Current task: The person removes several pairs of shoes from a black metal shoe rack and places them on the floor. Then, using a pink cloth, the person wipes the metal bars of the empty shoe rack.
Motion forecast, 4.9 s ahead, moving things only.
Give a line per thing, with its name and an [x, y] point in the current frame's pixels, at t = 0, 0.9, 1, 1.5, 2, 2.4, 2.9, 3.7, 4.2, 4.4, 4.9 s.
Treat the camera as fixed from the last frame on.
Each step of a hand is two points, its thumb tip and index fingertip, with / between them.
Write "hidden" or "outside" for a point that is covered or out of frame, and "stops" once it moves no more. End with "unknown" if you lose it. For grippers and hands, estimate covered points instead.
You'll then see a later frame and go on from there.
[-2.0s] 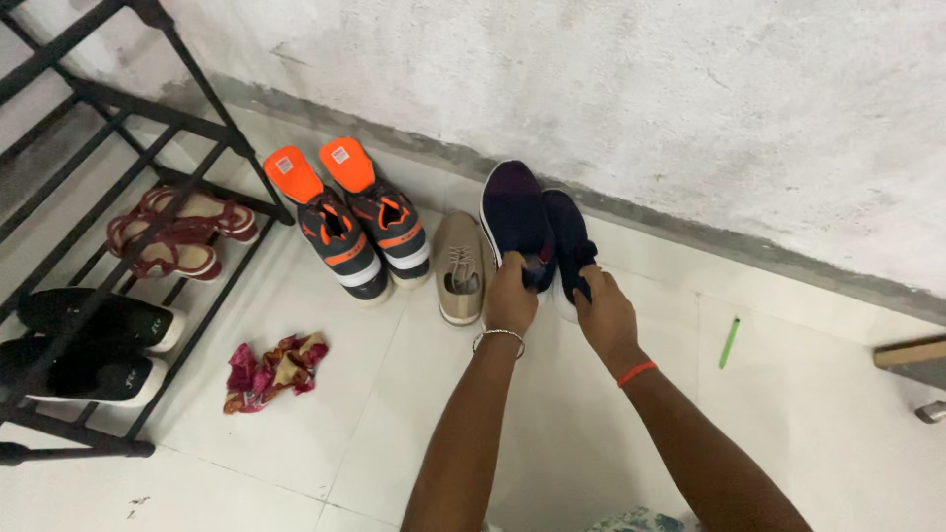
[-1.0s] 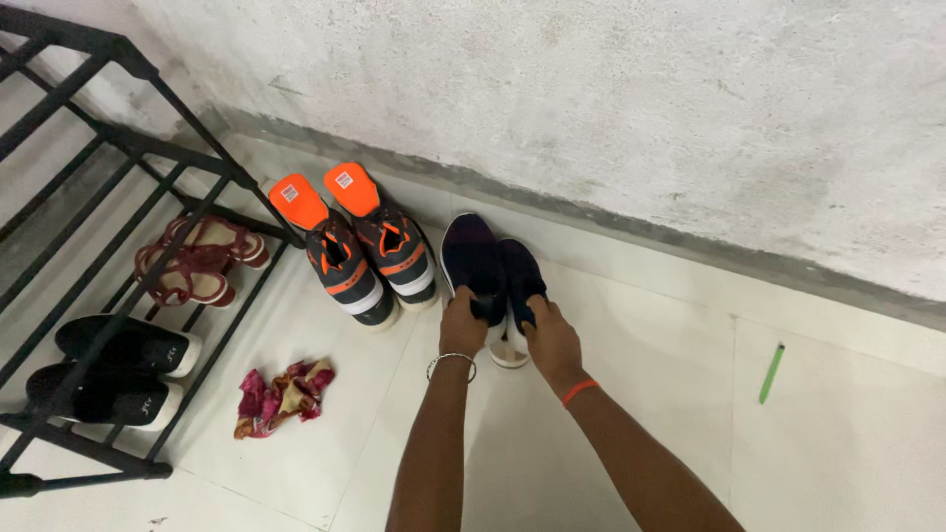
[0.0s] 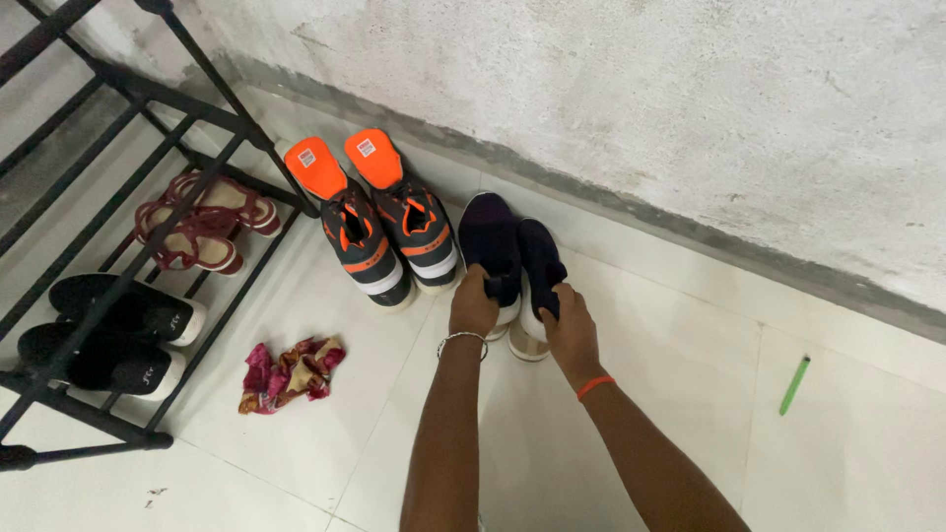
navy slip-on shoe: [491, 251] [489, 250] [489, 250] [485, 250] [486, 260] [451, 272] stops
navy slip-on shoe: [541, 272] [545, 268] [544, 269] [546, 266] [552, 266] [534, 251] [538, 265] stops
left hand: [491, 297]/[486, 278] [497, 296]/[487, 261] [498, 294]/[485, 257] [499, 288]/[480, 249] [483, 270]/[462, 240] [461, 261]/[431, 238] [346, 275]/[313, 262] [222, 355]/[168, 365] [189, 380]/[122, 391] [188, 386]/[117, 398] [161, 391]/[94, 397]
right hand: [541, 309]/[554, 290] [542, 325]/[568, 280] [540, 324]/[569, 281] [540, 326]/[569, 281] [531, 337]/[551, 290] [480, 327]/[486, 271] [344, 296]/[328, 264] [230, 363]/[198, 339] [215, 358]/[181, 318] [210, 361]/[173, 316] [175, 360]/[145, 318]

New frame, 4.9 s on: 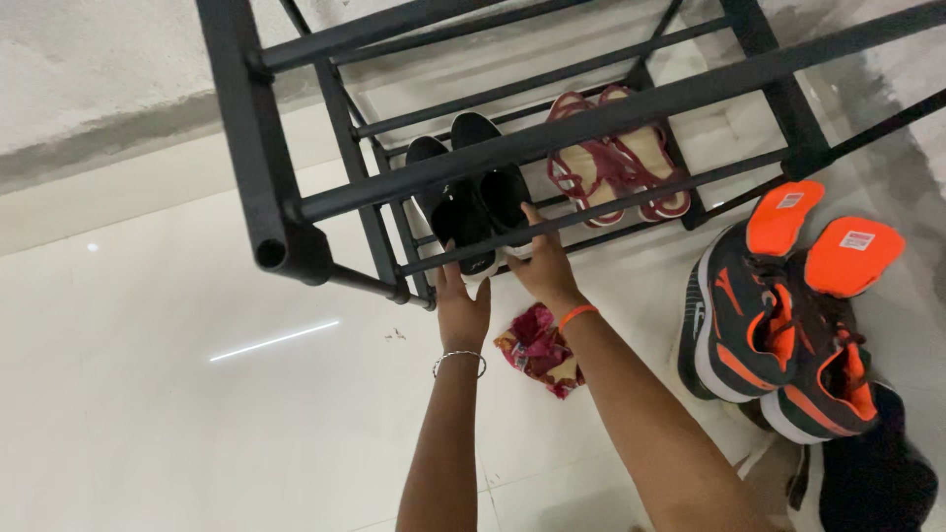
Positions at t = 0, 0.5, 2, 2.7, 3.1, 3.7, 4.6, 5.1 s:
black shoe with white sole: [448, 207] [453, 197] [468, 213] [625, 272] [851, 388] outside outside outside
black shoe with white sole: [492, 180] [501, 173] [523, 184] [714, 266] outside outside outside outside
left hand: [488, 280]/[450, 241] [488, 269]/[464, 235] [503, 293]/[488, 267] [641, 370]/[634, 345] [864, 510]/[853, 471] outside outside outside
right hand: [507, 256]/[525, 203] [519, 245]/[528, 214] [547, 272]/[553, 257] [704, 380]/[725, 367] outside outside outside outside

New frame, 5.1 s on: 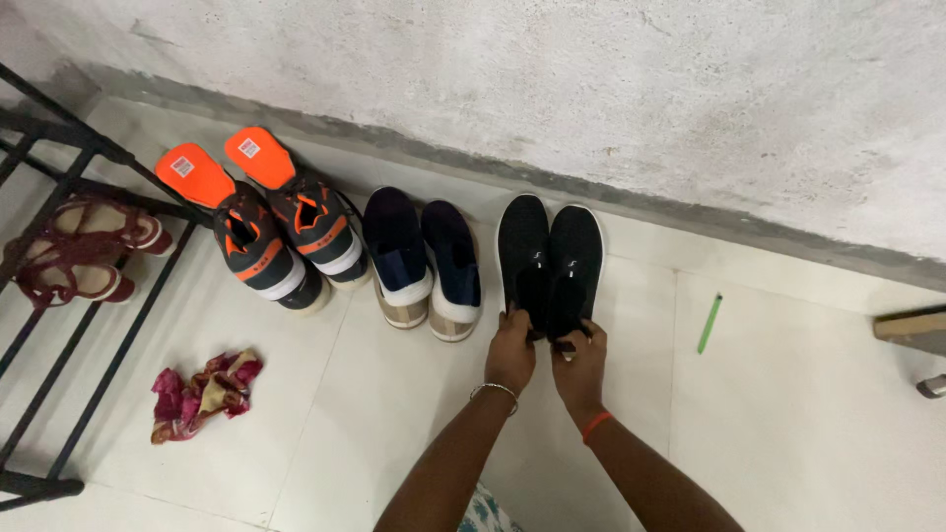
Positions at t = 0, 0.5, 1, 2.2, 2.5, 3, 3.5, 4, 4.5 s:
black shoe with white sole: [525, 259] [508, 280] [508, 279] [500, 271] [498, 304] stops
black shoe with white sole: [573, 267] [551, 292] [553, 290] [546, 276] [545, 301] stops
left hand: [522, 341]/[529, 325] [500, 344]/[512, 325] [502, 342]/[511, 327] [511, 324]/[511, 318] [497, 294]/[497, 288] [369, 228]/[370, 223] [252, 247]/[254, 242] [140, 297]/[125, 292] [137, 332]/[105, 317]
right hand: [556, 347]/[561, 336] [542, 352]/[547, 343] [543, 352]/[546, 339] [503, 343]/[516, 309] [476, 322]/[488, 292] [375, 276]/[374, 228] [273, 288]/[248, 252] [175, 305]/[136, 287] [156, 320]/[120, 302]

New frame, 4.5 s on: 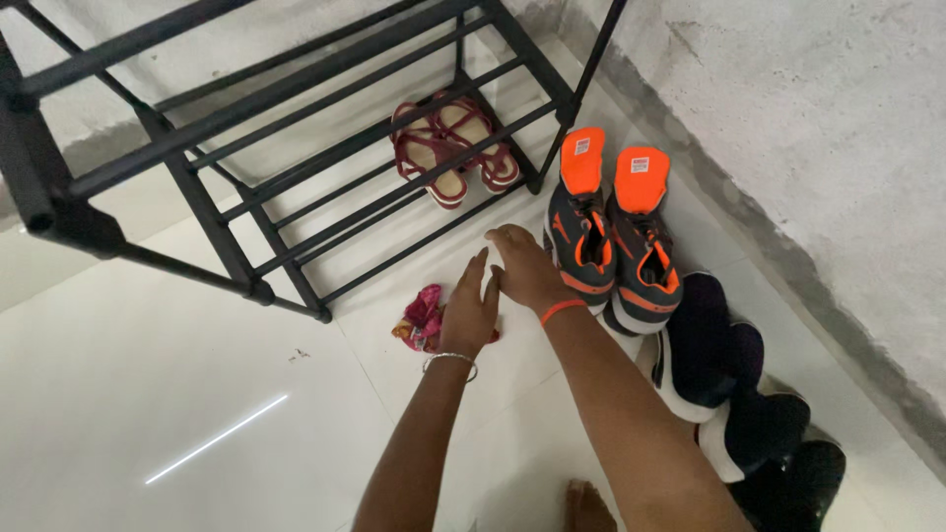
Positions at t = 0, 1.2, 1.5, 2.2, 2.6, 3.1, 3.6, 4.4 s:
maroon strappy sandal: [429, 155] [429, 155] [429, 155] [422, 168] [417, 156] [408, 171] [440, 201] [556, 203]
maroon strappy sandal: [476, 140] [476, 140] [476, 140] [472, 144] [472, 141] [466, 153] [513, 185] [633, 204]
left hand: [498, 277]/[484, 246] [467, 230]/[429, 200] [466, 211]/[426, 189] [467, 190]/[431, 187] [452, 187]/[423, 192] [442, 202]/[412, 208] [468, 234]/[442, 236] [588, 256]/[538, 247]
right hand: [498, 267]/[490, 235] [485, 194]/[509, 164] [479, 190]/[522, 162] [469, 181]/[505, 153] [475, 177]/[500, 159] [476, 189]/[500, 162] [519, 219]/[549, 190] [616, 260]/[665, 239]

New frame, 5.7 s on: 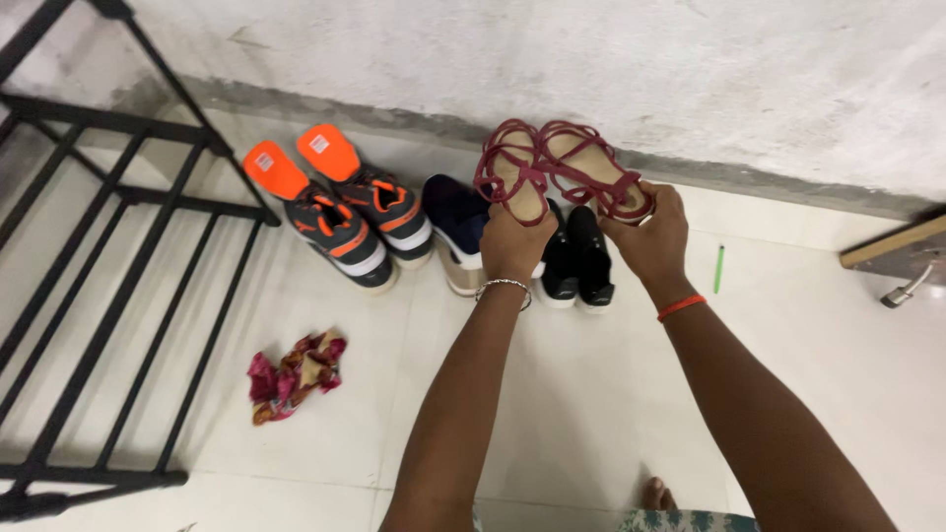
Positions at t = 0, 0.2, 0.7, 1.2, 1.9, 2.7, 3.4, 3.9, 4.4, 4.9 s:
maroon strappy sandal: [513, 171] [558, 180] [593, 221] [582, 226] [568, 235] [566, 240] [566, 239] [564, 231] stops
maroon strappy sandal: [594, 171] [632, 185] [653, 228] [630, 243] [609, 251] [609, 251] [604, 257] [608, 245] [600, 247] [600, 247]
left hand: [552, 215]/[510, 214] [601, 222]/[556, 216] [633, 258]/[593, 247] [620, 268]/[583, 253] [606, 274]/[567, 261] [591, 286]/[556, 254] [587, 287]/[555, 257] [572, 273]/[541, 253] [484, 264]/[467, 233] [342, 310]/[345, 275]
right hand: [600, 220]/[641, 190] [642, 227]/[684, 207] [667, 254]/[701, 242] [642, 266]/[674, 260] [615, 290]/[650, 278] [615, 287]/[638, 270] [637, 294]/[640, 267] [618, 269]/[622, 251] [505, 270]/[491, 238] [366, 316]/[342, 279]

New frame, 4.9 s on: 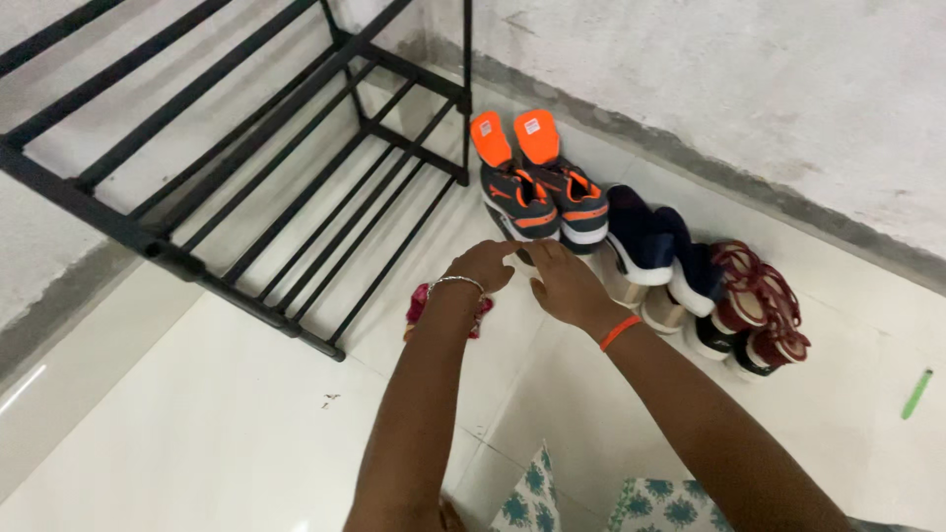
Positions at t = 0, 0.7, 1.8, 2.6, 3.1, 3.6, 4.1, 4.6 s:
pink patterned cloth: [426, 306] [426, 306] [446, 315] [364, 340] [370, 356] [355, 338] [309, 363] [318, 382]
left hand: [508, 272]/[519, 243] [492, 288]/[480, 275] [451, 350]/[451, 331] [379, 356]/[370, 345] [352, 370]/[345, 371] [323, 372]/[311, 352] [302, 376]/[272, 376] [341, 388]/[315, 377]
right hand: [533, 284]/[527, 244] [482, 298]/[487, 274] [493, 331]/[467, 328] [366, 329]/[361, 331] [386, 351]/[361, 341] [383, 318]/[377, 311] [333, 348]/[305, 333] [336, 368]/[322, 364]

